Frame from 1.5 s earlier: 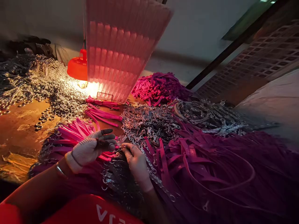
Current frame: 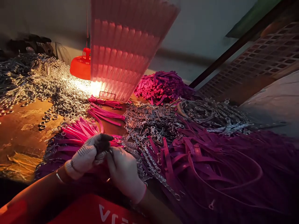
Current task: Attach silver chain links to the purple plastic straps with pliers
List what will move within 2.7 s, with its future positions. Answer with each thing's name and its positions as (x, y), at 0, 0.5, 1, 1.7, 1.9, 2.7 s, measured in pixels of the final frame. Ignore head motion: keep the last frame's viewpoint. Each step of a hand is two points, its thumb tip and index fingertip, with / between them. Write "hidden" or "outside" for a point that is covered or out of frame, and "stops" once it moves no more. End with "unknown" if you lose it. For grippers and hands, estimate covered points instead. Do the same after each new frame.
purple plastic strap: (104, 170) (100, 158) (100, 158) hidden hidden hidden
silver chain with clasp: (110, 179) (116, 173) (117, 173) hidden hidden hidden
left hand: (108, 146)/(112, 141) (99, 132)/(106, 132) (102, 127)/(104, 130) (109, 140)/(108, 146) (107, 147)/(109, 149) (105, 149)/(106, 151)
right hand: (110, 152)/(110, 156) (123, 146)/(117, 145) (122, 148)/(116, 146) (117, 143)/(113, 137) (117, 143)/(113, 137) (110, 150)/(115, 148)

